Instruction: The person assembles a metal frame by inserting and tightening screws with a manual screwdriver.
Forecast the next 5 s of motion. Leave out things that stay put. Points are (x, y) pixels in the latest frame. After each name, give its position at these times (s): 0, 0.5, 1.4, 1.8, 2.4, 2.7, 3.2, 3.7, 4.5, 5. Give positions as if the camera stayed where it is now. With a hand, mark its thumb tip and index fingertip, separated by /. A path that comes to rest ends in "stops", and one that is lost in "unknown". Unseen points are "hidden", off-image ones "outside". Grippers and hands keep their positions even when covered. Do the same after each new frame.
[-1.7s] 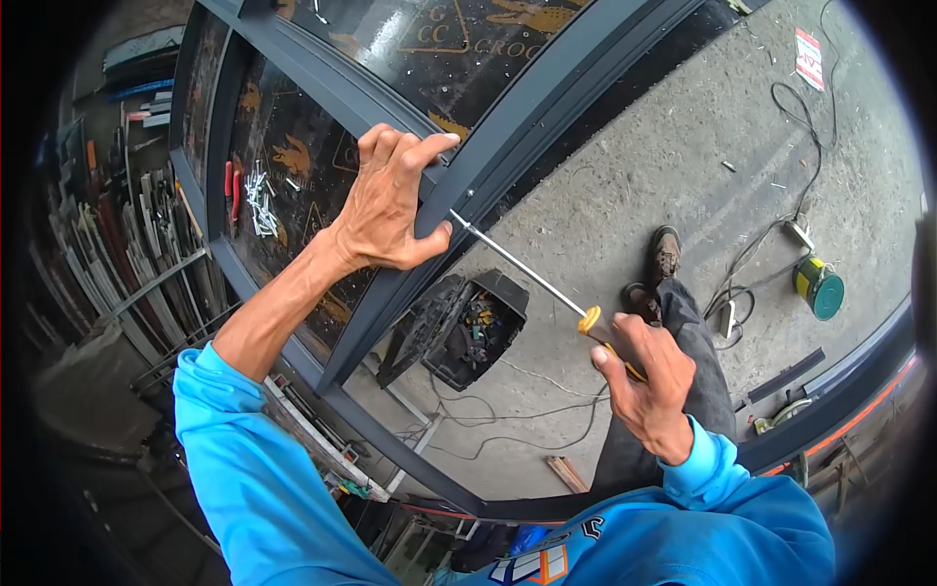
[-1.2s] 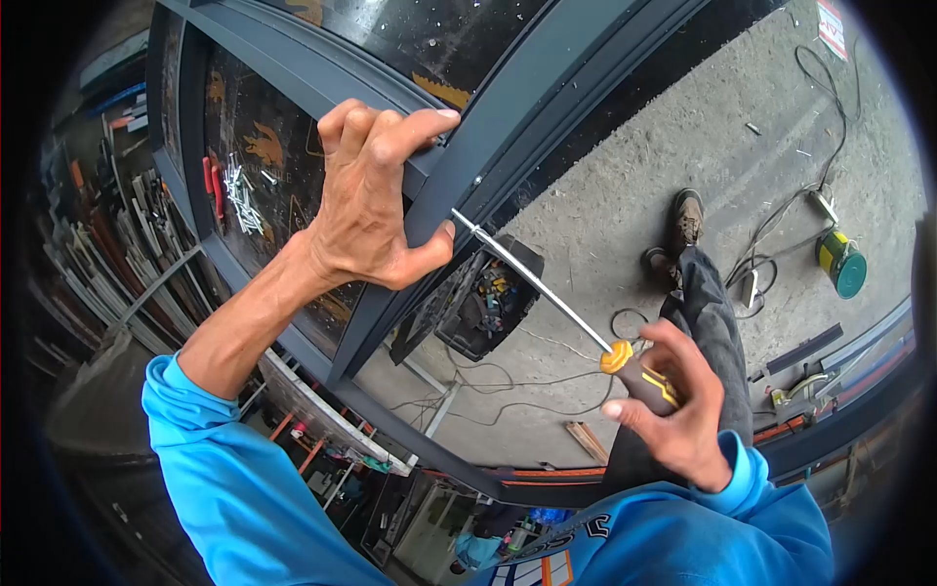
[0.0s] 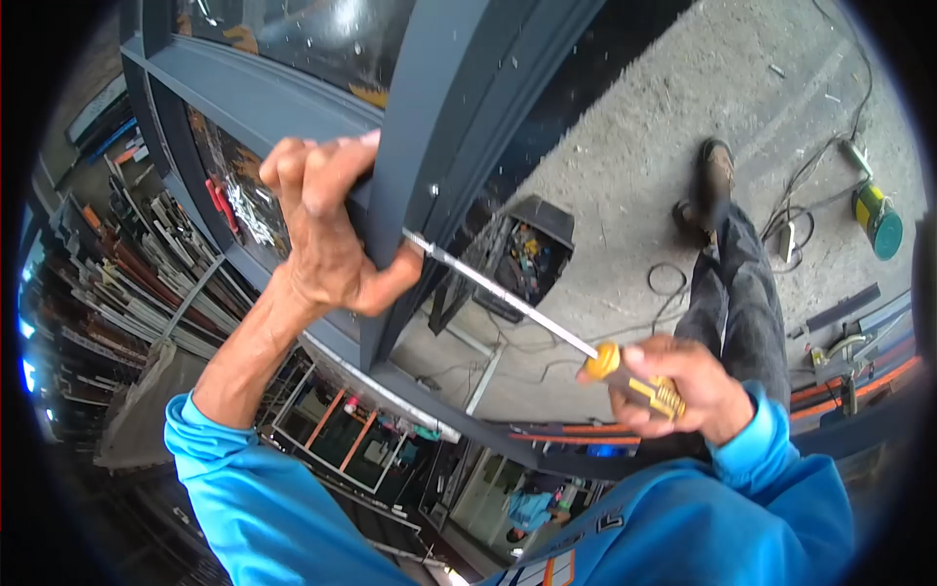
yellow and brown handled screwdriver: (574, 341) (575, 328) (583, 343) (591, 323) (589, 312) (581, 524) (791, 510) hidden hidden hidden
silver screw: (414, 239) (423, 220) (418, 237) (434, 213) (437, 198) hidden hidden hidden hidden hidden
left hand: (393, 244)/(379, 150) (405, 233)/(382, 143) (402, 233)/(348, 109) (407, 221)/(349, 106) (410, 222)/(357, 103) (427, 207)/(366, 125) (736, 156)/(705, 121) unknown
right hand: (630, 349)/(582, 379) (630, 335)/(574, 371) (627, 358)/(583, 360) (616, 373)/(616, 343) (636, 322)/(577, 355) (636, 526)/(585, 532) (803, 525)/(800, 487) unknown

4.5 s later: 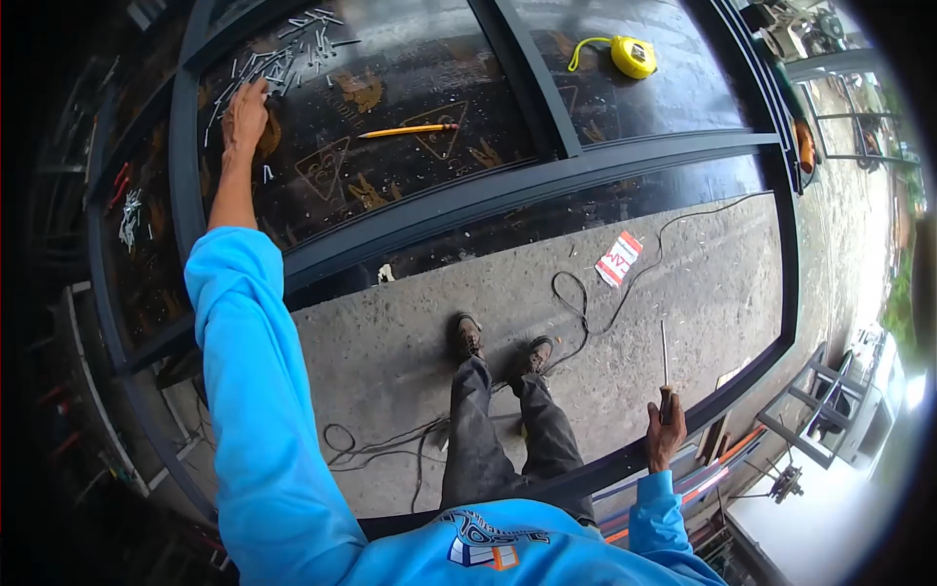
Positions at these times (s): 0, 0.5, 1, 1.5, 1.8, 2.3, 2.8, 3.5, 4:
yellow and brown handled screwdriver: (666, 378) (654, 382) (654, 380) (584, 298) (629, 331) (662, 344) (630, 311) (617, 290) (601, 274)
silver screw: hidden hidden hidden (475, 183) (601, 248) (639, 263) (620, 230) (603, 205) (587, 188)
left hand: (262, 93)/(265, 89) (277, 131)/(280, 128) (247, 109)/(247, 94) (475, 188)/(478, 175) (599, 252)/(601, 246) (638, 266)/(640, 258) (592, 225)/(603, 227) (547, 85)/(513, 41) (563, 91)/(527, 48)
right hand: (651, 409)/(672, 395) (647, 413)/(665, 398) (647, 409)/(664, 396) (604, 335)/(590, 313) (646, 365)/(634, 347) (676, 374)/(664, 356) (635, 344)/(637, 323) (622, 327)/(628, 305) (607, 310)/(612, 289)

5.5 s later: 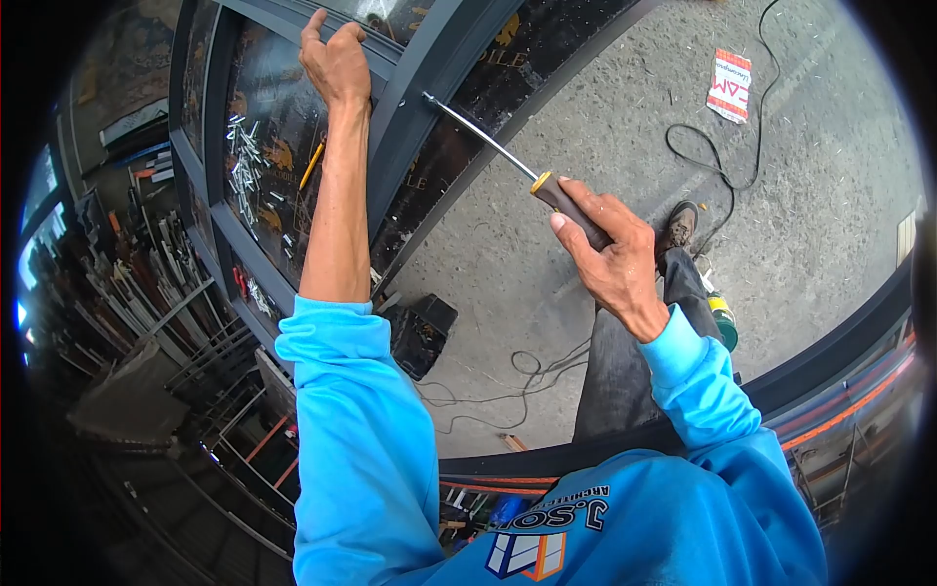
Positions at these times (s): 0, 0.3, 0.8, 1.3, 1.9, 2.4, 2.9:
right hand: (558, 223)/(563, 183) (556, 221)/(563, 182) (554, 220)/(565, 181) (559, 242)/(583, 184) (561, 254)/(590, 182) (597, 202)/(586, 185) (601, 211)/(592, 194)

